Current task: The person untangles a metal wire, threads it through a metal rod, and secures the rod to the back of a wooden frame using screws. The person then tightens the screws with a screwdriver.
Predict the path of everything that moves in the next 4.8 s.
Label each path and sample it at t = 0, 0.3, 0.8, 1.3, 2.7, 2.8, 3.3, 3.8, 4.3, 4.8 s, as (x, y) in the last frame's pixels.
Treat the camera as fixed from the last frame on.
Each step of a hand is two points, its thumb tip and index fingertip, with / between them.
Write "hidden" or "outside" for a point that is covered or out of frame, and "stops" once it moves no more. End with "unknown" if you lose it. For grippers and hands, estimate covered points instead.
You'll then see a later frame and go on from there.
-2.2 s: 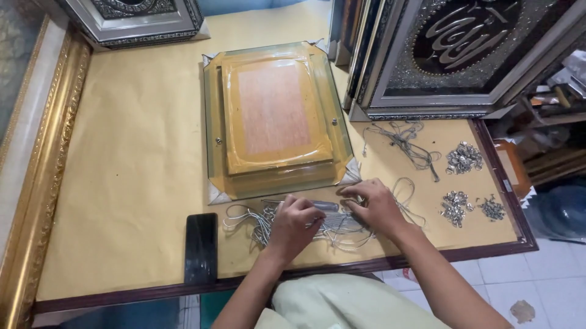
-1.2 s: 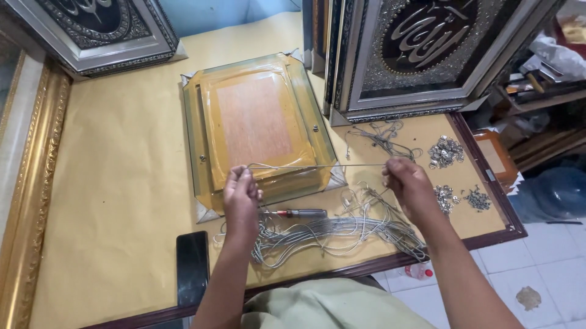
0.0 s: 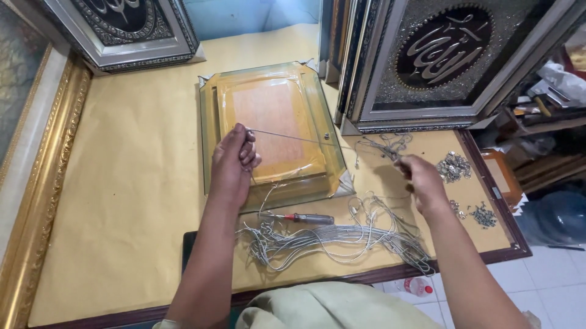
thin grey cord: (316, 142) (335, 149) (291, 152) (306, 173) (320, 212) hidden hidden hidden hidden hidden
left hand: (237, 126)/(253, 140) (329, 146)/(339, 154) (201, 129)/(210, 128) (201, 169)/(208, 171) (220, 213)/(214, 219) (228, 217)/(223, 221) (291, 173)/(289, 186) (246, 243)/(240, 243) (279, 223)/(278, 224) (313, 216)/(314, 211)
right hand: (401, 159)/(395, 163) (331, 189)/(338, 129) (379, 159)/(374, 167) (417, 158)/(421, 172) (410, 204)/(411, 200) (392, 214)/(390, 210) (278, 238)/(279, 191) (364, 225)/(368, 224) (338, 204)/(337, 200) (372, 214)/(370, 205)

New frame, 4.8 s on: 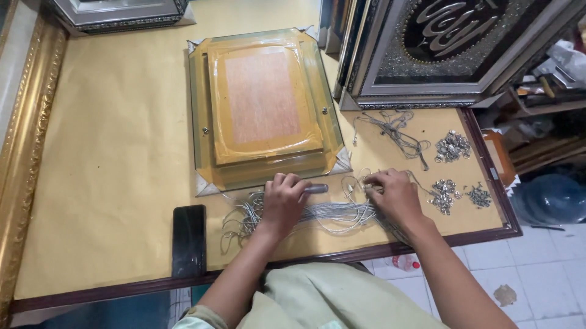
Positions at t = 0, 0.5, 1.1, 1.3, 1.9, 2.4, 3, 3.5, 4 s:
thick silver hanging cord: hidden hidden hidden hidden hidden hidden hidden (294, 197) (297, 137)
bundle of silver cords: (320, 214) (320, 214) (320, 214) (320, 214) (320, 214) (285, 217) (295, 219) (312, 219) (312, 219)
left hand: (307, 193)/(307, 188) (321, 213)/(322, 206) (329, 203)/(329, 194) (336, 186)/(335, 177) (240, 208)/(239, 202) (263, 252)/(263, 238) (257, 212)/(261, 202) (268, 195)/(266, 182) (254, 136)/(267, 143)
right hand: (367, 192)/(365, 183) (379, 188)/(377, 183) (379, 159)/(376, 160) (369, 153)/(369, 152) (313, 205)/(311, 200) (310, 229)/(309, 206) (321, 204)/(319, 196) (321, 194)/(319, 188) (341, 151)/(340, 153)

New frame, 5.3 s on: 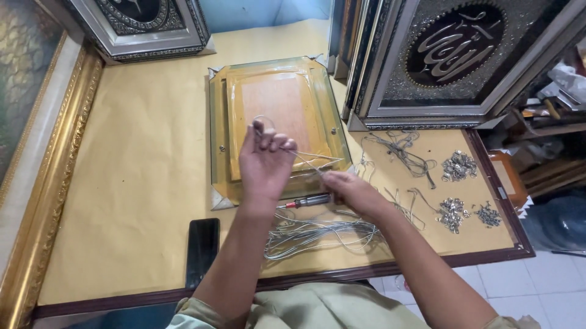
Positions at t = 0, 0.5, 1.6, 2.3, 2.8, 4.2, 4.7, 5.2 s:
thick silver hanging cord: (302, 157) (318, 158) (278, 166) (272, 166) (268, 169) (274, 163) (275, 163) (262, 162)
left hand: (251, 126)/(257, 124) (242, 150)/(248, 148) (345, 171)/(346, 165) (326, 166)/(331, 165) (330, 178)/(328, 171) (226, 155)/(224, 153) (227, 159)/(222, 153) (210, 149)/(214, 146)
right hand: (323, 180)/(315, 185) (396, 151)/(392, 168) (341, 174)/(342, 191) (339, 175)/(343, 164) (328, 176)/(330, 177) (221, 143)/(227, 144) (224, 153)/(227, 150) (217, 158)/(219, 155)

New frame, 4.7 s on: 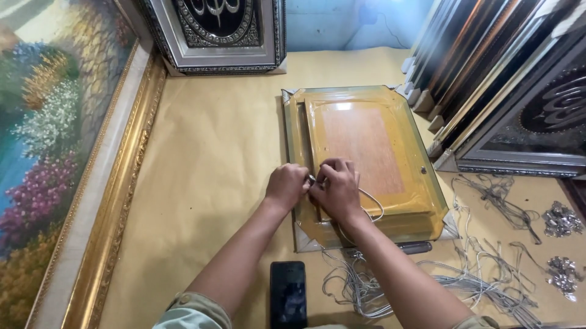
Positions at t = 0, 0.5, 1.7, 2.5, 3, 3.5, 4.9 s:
left hand: (306, 189)/(302, 183) (299, 180)/(303, 178) stops
right hand: (317, 187)/(323, 184) (307, 191)/(311, 189) (309, 191)/(313, 186) stops

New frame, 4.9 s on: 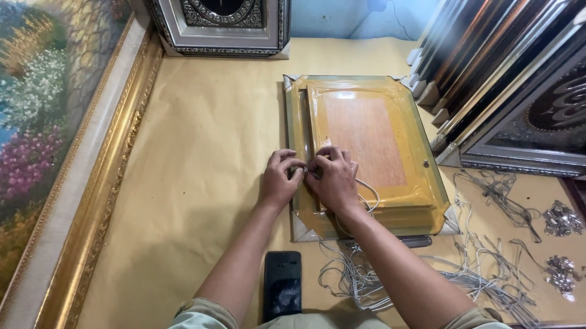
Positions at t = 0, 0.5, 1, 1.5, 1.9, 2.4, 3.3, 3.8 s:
thick silver hanging cord: (367, 192) (368, 192) (367, 192) (367, 192) (367, 192) (334, 185) (358, 185) (371, 198)
left hand: (300, 171)/(303, 164) (299, 165)/(301, 165) (301, 171)/(302, 168) (297, 162)/(298, 164) (302, 169)/(300, 166) (281, 158)/(282, 165) (322, 187)/(321, 197) (374, 196)/(366, 199)
right hand: (309, 177)/(313, 172) (309, 177)/(313, 173) (308, 175)/(313, 173) (308, 176)/(312, 172) (307, 176)/(311, 169) (359, 151)/(358, 145) (412, 184)/(420, 166) (385, 208)/(392, 161)

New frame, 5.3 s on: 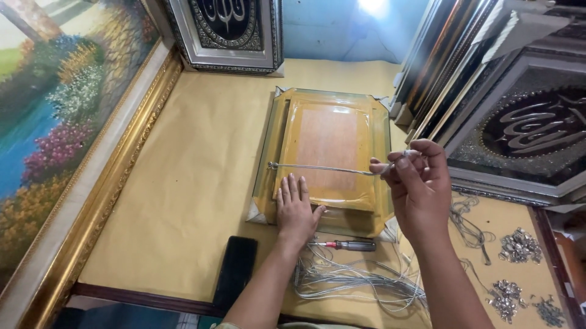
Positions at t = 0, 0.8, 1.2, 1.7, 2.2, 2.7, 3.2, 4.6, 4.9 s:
thick silver hanging cord: (341, 170) (361, 178) (356, 173) (353, 195) (337, 207) (333, 210) (336, 213) (336, 207) (337, 209)
left hand: (325, 209)/(302, 180) (320, 203)/(304, 173) (321, 204)/(305, 173) (322, 206)/(319, 202) (383, 176)/(386, 172) (377, 179)/(379, 177) (377, 178)/(379, 182) (377, 176)/(377, 174) (377, 177)/(375, 174)
right hand: (401, 162)/(416, 146) (455, 167)/(483, 154) (459, 162)/(470, 146) (436, 197)/(438, 189) (402, 197)/(400, 192) (397, 184)/(398, 182) (394, 185)/(392, 185) (384, 179)/(395, 173) (385, 180)/(396, 169)

